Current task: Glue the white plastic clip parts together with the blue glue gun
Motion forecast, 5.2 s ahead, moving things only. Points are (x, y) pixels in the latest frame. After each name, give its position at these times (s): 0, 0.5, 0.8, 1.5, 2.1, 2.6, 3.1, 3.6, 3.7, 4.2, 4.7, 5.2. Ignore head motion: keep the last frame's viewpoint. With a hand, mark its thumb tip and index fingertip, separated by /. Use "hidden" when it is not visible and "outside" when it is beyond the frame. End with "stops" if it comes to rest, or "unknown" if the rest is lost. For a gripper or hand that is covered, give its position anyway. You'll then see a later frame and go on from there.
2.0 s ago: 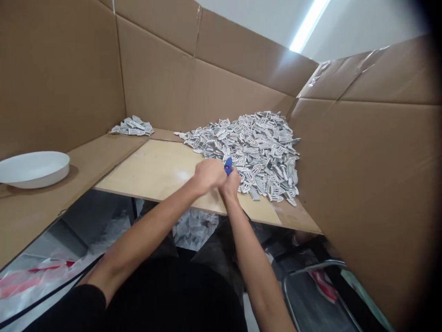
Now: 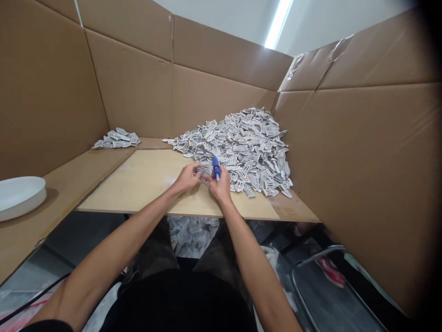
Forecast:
white plastic clip: (204, 171) (201, 170) (197, 170) (196, 168) (197, 169) (197, 169) (197, 169) (196, 166) (194, 166) (197, 170) stops
left hand: (203, 174)/(206, 168) (204, 171)/(200, 167) (201, 165)/(197, 166) (202, 172)/(199, 168) (202, 173)/(202, 169) (202, 172)/(202, 168) (203, 171)/(201, 168) (200, 170)/(193, 166) (197, 169)/(192, 167) (199, 165)/(195, 169) stops
right hand: (206, 174)/(214, 173) (205, 174)/(212, 174) (208, 170)/(214, 174) (207, 167)/(205, 176) (206, 168)/(205, 178) (206, 168)/(208, 181) (203, 170)/(206, 179) (205, 169)/(208, 173) (206, 168)/(210, 176) (206, 168)/(208, 180) (205, 168)/(208, 180) (205, 169)/(207, 177)

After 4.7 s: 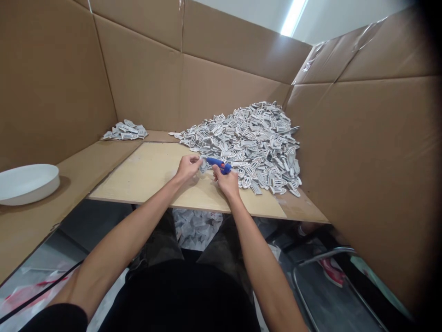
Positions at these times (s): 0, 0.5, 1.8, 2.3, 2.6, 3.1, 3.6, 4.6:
blue glue gun: (219, 165) (219, 165) (217, 167) (228, 164) (228, 165) (216, 171) (232, 163) (228, 163)
white plastic clip: hidden hidden hidden hidden (213, 165) (202, 161) (215, 164) (213, 166)
right hand: (213, 163)/(215, 175) (212, 163)/(213, 172) (209, 167)/(214, 174) (223, 170)/(226, 169) (222, 174)/(226, 169) (217, 180)/(217, 176) (222, 165)/(222, 165) (223, 165)/(227, 168)

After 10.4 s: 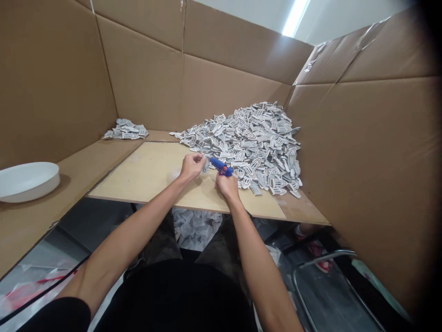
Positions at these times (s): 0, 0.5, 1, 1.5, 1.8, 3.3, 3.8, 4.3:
blue glue gun: (221, 166) (215, 169) (219, 166) (219, 167) (223, 167) (223, 164) (230, 162) (229, 163)
white plastic clip: (205, 163) (204, 165) (196, 164) (142, 128) hidden hidden hidden hidden
white plastic clip: hidden hidden hidden (198, 162) (198, 162) (210, 165) (208, 164) (213, 168)
left hand: (208, 158)/(206, 161) (208, 158)/(205, 162) (193, 158)/(190, 159) (154, 129)/(147, 131) (190, 159)/(196, 155) (220, 168)/(211, 161) (217, 171)/(210, 164) (219, 178)/(220, 170)
right hand: (220, 176)/(218, 179) (218, 177)/(214, 176) (220, 174)/(219, 168) (219, 176)/(218, 170) (221, 176)/(221, 171) (214, 172)/(218, 169) (222, 168)/(224, 167) (221, 166)/(222, 166)

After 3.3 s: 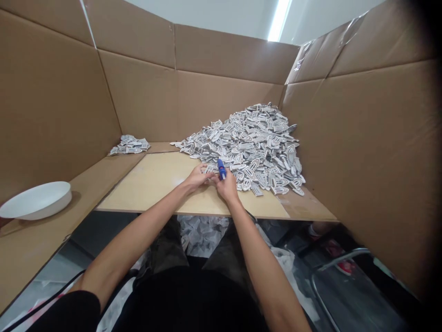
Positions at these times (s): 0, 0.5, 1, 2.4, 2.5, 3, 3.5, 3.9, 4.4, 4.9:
blue glue gun: (222, 168) (228, 166) (227, 166) (219, 172) (220, 174) (218, 174) (217, 175) (217, 175) (215, 179) (219, 178)
white plastic clip: (209, 171) (207, 170) (211, 173) (199, 175) (200, 175) (200, 175) (201, 176) (200, 176) (200, 177) (204, 174)
left hand: (218, 173)/(209, 166) (216, 176)/(208, 170) (218, 182)/(219, 174) (208, 178)/(202, 177) stops
right hand: (213, 177)/(217, 174) (221, 172)/(222, 171) (219, 171)/(220, 171) (213, 171)/(214, 181) (215, 172)/(215, 183) (214, 174)/(217, 188) (212, 175)/(217, 188) (211, 176)/(217, 190) (208, 181)/(212, 187) (212, 179)/(219, 184)

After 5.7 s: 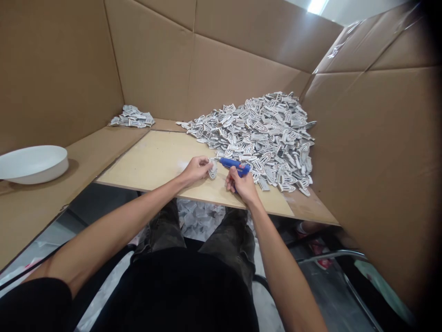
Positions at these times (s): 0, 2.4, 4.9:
blue glue gun: (233, 165) (229, 168) (225, 155)
right hand: (230, 164)/(229, 177) (221, 169)/(227, 176) (216, 162)/(218, 160)

